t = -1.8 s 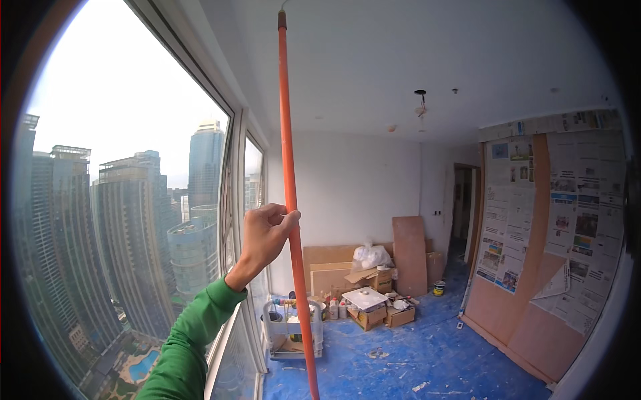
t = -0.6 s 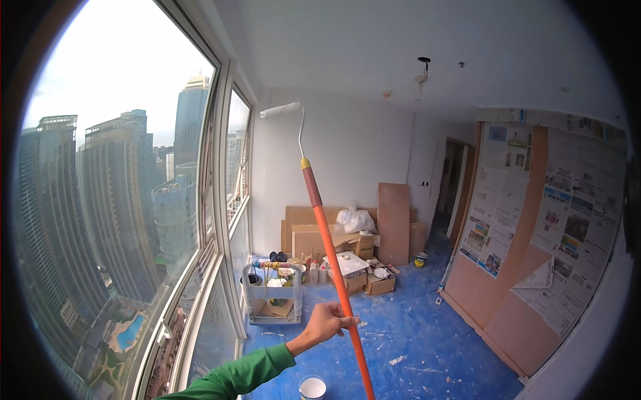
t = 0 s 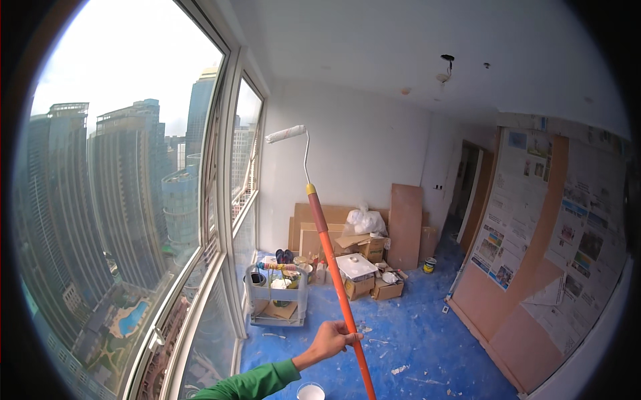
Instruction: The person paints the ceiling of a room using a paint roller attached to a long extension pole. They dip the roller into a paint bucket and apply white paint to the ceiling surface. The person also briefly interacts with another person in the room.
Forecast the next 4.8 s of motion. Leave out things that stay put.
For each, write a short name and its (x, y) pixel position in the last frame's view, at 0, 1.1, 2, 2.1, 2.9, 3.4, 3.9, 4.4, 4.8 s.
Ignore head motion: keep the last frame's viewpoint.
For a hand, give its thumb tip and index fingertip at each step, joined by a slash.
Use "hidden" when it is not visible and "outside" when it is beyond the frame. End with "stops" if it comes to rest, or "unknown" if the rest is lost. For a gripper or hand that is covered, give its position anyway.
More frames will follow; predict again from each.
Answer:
paint roller on orange extension pole: (344, 303) (287, 182) (244, 164) (242, 162) (239, 162) (230, 164) (231, 154) (237, 151) (265, 185)
left hand: (362, 335)/(355, 336) (291, 152)/(289, 156) (253, 128)/(252, 131) (251, 125)/(250, 129) (247, 127)/(245, 131) (235, 139)/(233, 142) (230, 154)/(229, 155) (235, 174)/(234, 171) (267, 171)/(267, 173)
right hand: outside (295, 330)/(288, 340) (237, 284)/(229, 295) (235, 282)/(227, 293) (233, 290)/(226, 301) (228, 318)/(226, 327) (235, 338)/(233, 343) (245, 347)/(240, 349) (258, 333)/(256, 339)

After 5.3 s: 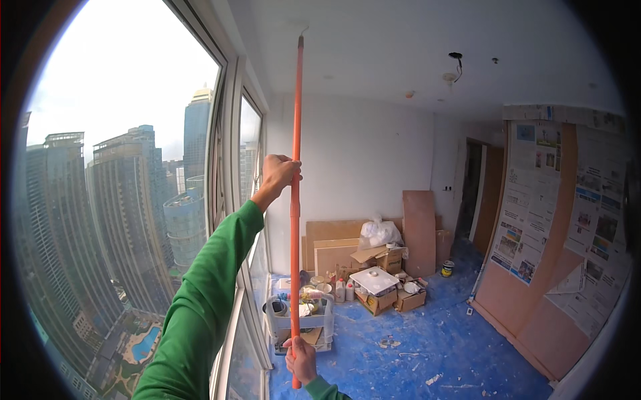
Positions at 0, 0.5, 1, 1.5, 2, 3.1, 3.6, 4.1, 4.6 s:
paint roller on orange extension pole: (295, 198) (295, 195) (296, 197) (294, 198) (292, 198) (316, 200) (406, 319) (459, 339) (444, 342)
left hand: (299, 164)/(297, 167) (296, 159)/(295, 163) (296, 159)/(295, 164) (293, 160)/(292, 165) (295, 157)/(291, 165) (368, 266)/(355, 267) (440, 255)/(426, 238) (471, 311)/(462, 309) (453, 338)/(446, 342)
right hand: (298, 338)/(286, 347) (298, 336)/(286, 344) (303, 345)/(291, 353) (300, 334)/(289, 344) (286, 346)/(287, 352) outside outside outside (524, 389)/(523, 388)

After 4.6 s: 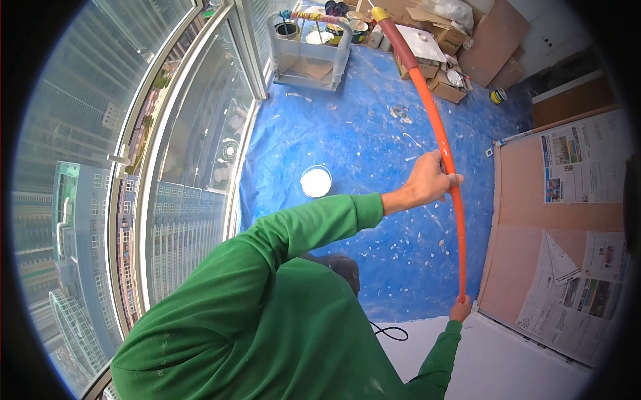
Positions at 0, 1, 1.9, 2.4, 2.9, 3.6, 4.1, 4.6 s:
paint roller on orange extension pole: (449, 165) (443, 201) (371, 214) (366, 223) (364, 225) (365, 227) (405, 225) (424, 128)
left hand: (461, 178)/(449, 173) (429, 183)/(428, 189) (362, 198)/(360, 201) (356, 200)/(354, 206) (357, 202)/(352, 209) (358, 203)/(351, 211) (392, 213)/(391, 215) (445, 151)/(439, 151)
right hand: (458, 301)/(459, 298) (527, 298)/(529, 290) (411, 287)/(420, 277) (393, 295)/(403, 287) (392, 308)/(401, 301) (388, 312)/(401, 304) (475, 318)/(475, 314) (455, 267)/(456, 268)

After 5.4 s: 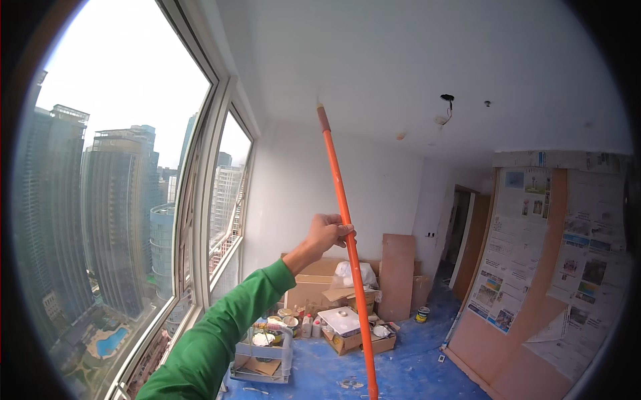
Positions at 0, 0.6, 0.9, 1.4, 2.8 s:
paint roller on orange extension pole: (353, 255) (339, 231) (333, 232) (312, 224) (299, 232)
left hand: (351, 225)/(351, 228) (345, 139)/(345, 146) (340, 132)/(338, 140) (327, 135)/(322, 140) (315, 172)/(308, 175)

